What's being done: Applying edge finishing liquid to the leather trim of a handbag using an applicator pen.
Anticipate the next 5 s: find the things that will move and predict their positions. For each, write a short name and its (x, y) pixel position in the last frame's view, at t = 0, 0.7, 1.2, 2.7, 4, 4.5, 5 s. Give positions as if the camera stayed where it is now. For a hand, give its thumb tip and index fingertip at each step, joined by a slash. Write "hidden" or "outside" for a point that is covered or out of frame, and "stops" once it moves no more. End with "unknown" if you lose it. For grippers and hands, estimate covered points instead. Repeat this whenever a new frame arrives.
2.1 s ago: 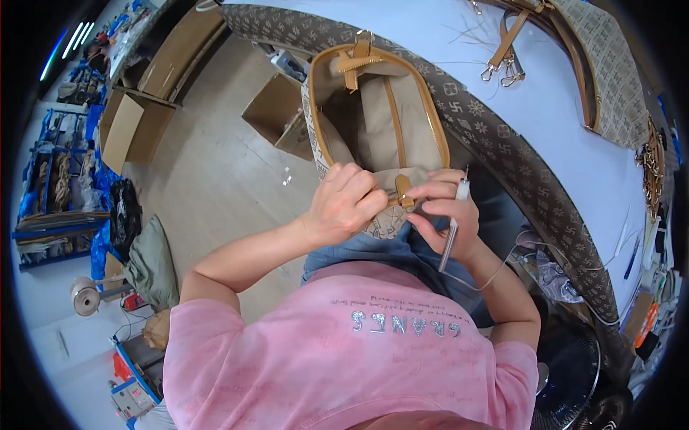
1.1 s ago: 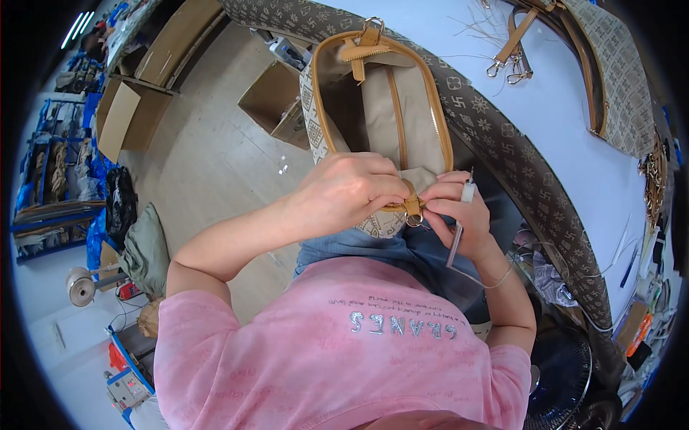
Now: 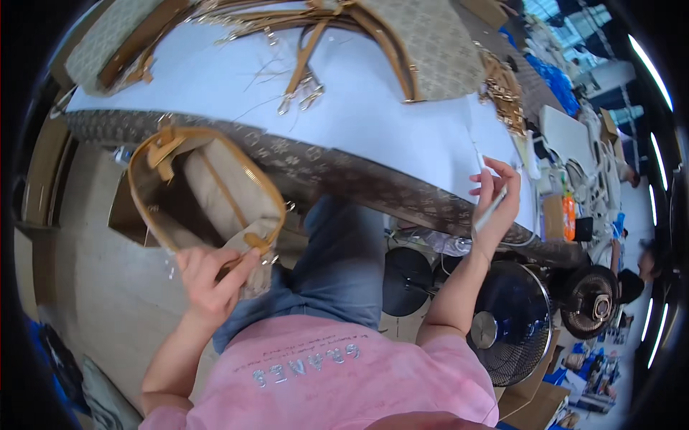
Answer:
beige patterned handbag with tan trim: (210, 204) (220, 199) (221, 195) (218, 198) stops
corded white and silver pen tool: (491, 209) (364, 280) (355, 279) (466, 191) (344, 217) (342, 225) (342, 228)
thin white applicator stick: (479, 159) (303, 253) (304, 250) (481, 158) (504, 168) stops
left hand: (246, 269)/(256, 254) (282, 262)/(289, 248) (285, 258)/(290, 246) (270, 260)/(277, 246) (267, 247)/(269, 240) stops
right hand: (488, 172)/(489, 163) (346, 270)/(330, 253) (341, 269)/(326, 252) (468, 153)/(474, 148) (291, 240)/(301, 234) (291, 243)/(297, 239) (291, 243)/(297, 241)

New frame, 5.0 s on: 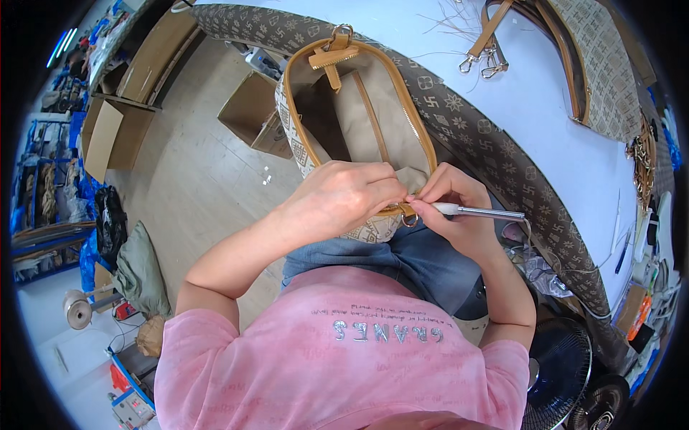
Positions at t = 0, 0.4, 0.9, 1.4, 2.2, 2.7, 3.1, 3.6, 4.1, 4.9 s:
beige patterned handbag with tan trim: (355, 134) (353, 127) (423, 214) (450, 231) (447, 222) stops
corded white and silver pen tool: (474, 212) (502, 180) hidden (572, 220) (554, 207) (536, 201) (523, 207) (515, 210) (513, 210) (522, 200)
left hand: (389, 200)/(397, 193) (390, 195)/(403, 177) (463, 181)/(496, 102) (439, 188)/(443, 131) (429, 175)/(457, 172) (431, 165)/(438, 159) (442, 175)/(441, 163) (437, 172)/(441, 163) unknown
right hand: (416, 205)/(424, 205) (461, 172)/(467, 173) unknown

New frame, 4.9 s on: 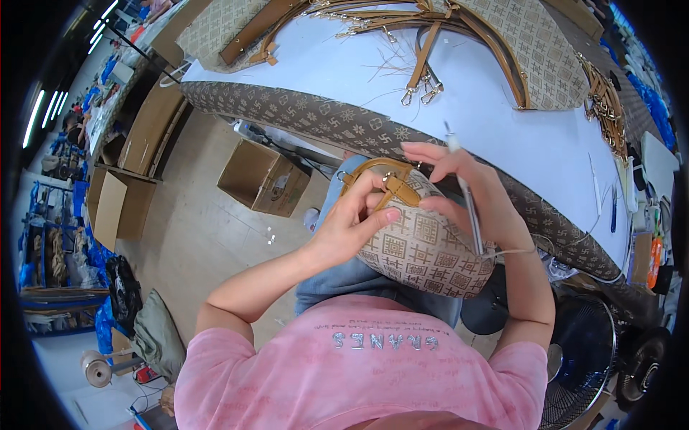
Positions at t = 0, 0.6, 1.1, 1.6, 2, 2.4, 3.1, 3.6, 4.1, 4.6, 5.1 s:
beige patterned handbag with tan trim: (415, 231) (405, 238) (400, 244) (411, 225) (390, 272) (419, 252) (426, 251) (425, 247) (422, 252) (419, 255) (416, 257)
corded white and silver pen tool: (466, 193) (442, 214) (457, 237) (607, 261) (617, 300) (639, 266) (514, 206) (521, 206) (487, 220) (483, 215) (476, 221)
left hand: (399, 214)/(390, 196) (383, 223)/(392, 215) (395, 242)/(396, 239) (337, 228)/(333, 216) (245, 211)/(279, 187) (406, 281)/(422, 212) (405, 206)/(423, 186) (393, 206)/(409, 199) (404, 208)/(406, 198) (391, 215)/(394, 206) (395, 215)/(399, 205)
right hand: (425, 194)/(439, 175) (411, 217)/(424, 204) (424, 230)/(439, 226) (635, 230)/(630, 214) (646, 300)/(654, 248) (653, 291)/(665, 230) (476, 192)/(477, 194) (490, 184)/(496, 193) (430, 211)/(444, 209) (428, 212)/(442, 212) (420, 220)/(430, 216)

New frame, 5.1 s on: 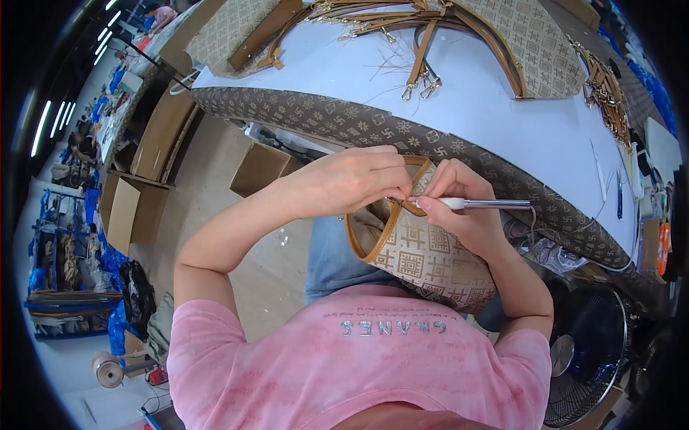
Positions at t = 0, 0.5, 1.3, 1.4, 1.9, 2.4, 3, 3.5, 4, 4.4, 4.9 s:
beige patterned handbag with tan trim: (420, 241) (419, 241) (419, 239) (419, 238) (421, 240) (409, 227) (417, 234) (435, 228) outside (229, 13) (215, 23)
corded white and silver pen tool: (477, 204) (475, 207) (475, 207) (475, 207) (500, 202) (486, 203) (508, 223) (559, 187) (629, 211) (603, 178) (601, 193)
left hand: (398, 201)/(402, 191) (401, 204)/(399, 191) (402, 203)/(402, 191) (403, 203)/(401, 190) (394, 221)/(396, 208) (347, 187)/(337, 157) (355, 212)/(347, 158) (372, 211)/(365, 148) outside (205, 56)/(217, 39) (507, 57)/(545, 66)
right hand: (423, 205)/(432, 201) (422, 208)/(428, 204) (422, 208)/(430, 204) (421, 208)/(429, 204) (452, 175)/(455, 159) (440, 210)/(462, 176) (464, 239)/(497, 195) (577, 198)/(563, 194) (647, 201)/(639, 199) (608, 149)/(603, 146) (603, 172)/(601, 172)

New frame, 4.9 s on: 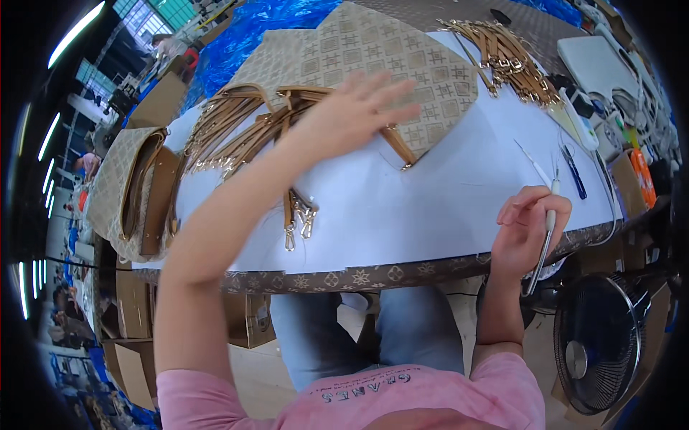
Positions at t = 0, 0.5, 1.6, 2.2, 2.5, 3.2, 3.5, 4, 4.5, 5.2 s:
beige patterned handbag with tan trim: (393, 75) (142, 128) (300, 386) (299, 368) (300, 365) (304, 380) (300, 377) stops
corded white and silver pen tool: (546, 234) (566, 278) (314, 335) (325, 308) (329, 306) (302, 341) (297, 342) (288, 336) (311, 326) (311, 322)
right hand: (541, 205)/(538, 205) (562, 253)/(564, 246) (279, 327)/(282, 322) (298, 298)/(293, 299) (304, 298)/(301, 300) (281, 334)/(277, 339) (270, 331)/(269, 336) (278, 335)/(269, 334) (280, 328)/(280, 326) (279, 327)/(279, 323)

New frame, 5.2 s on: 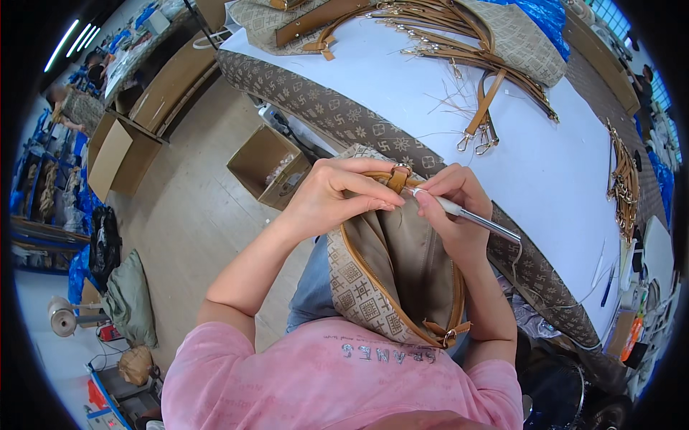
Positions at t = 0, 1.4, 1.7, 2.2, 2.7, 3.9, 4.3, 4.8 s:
beige patterned handbag with tan trim: (395, 254) (382, 226) (356, 216) (343, 218) (360, 206) (362, 215) (364, 214) (369, 217)
corded white and silver pen tool: (466, 215) (498, 240) (444, 260) (429, 250) (434, 255) (433, 295) (423, 307) (436, 304)
left hand: (383, 201)/(397, 198) (359, 139)/(366, 122) (320, 104)/(319, 90) (268, 211)/(262, 169) (329, 249)/(323, 252) (353, 278)/(370, 259) (359, 282)/(380, 281) (361, 282)/(378, 275)
right hand: (419, 196)/(431, 193) (463, 240)/(465, 214) (385, 293)/(413, 251) (368, 265)/(403, 235) (398, 242)/(419, 242) (395, 280)/(409, 289) (389, 293)/(402, 306) (398, 286)/(411, 297)

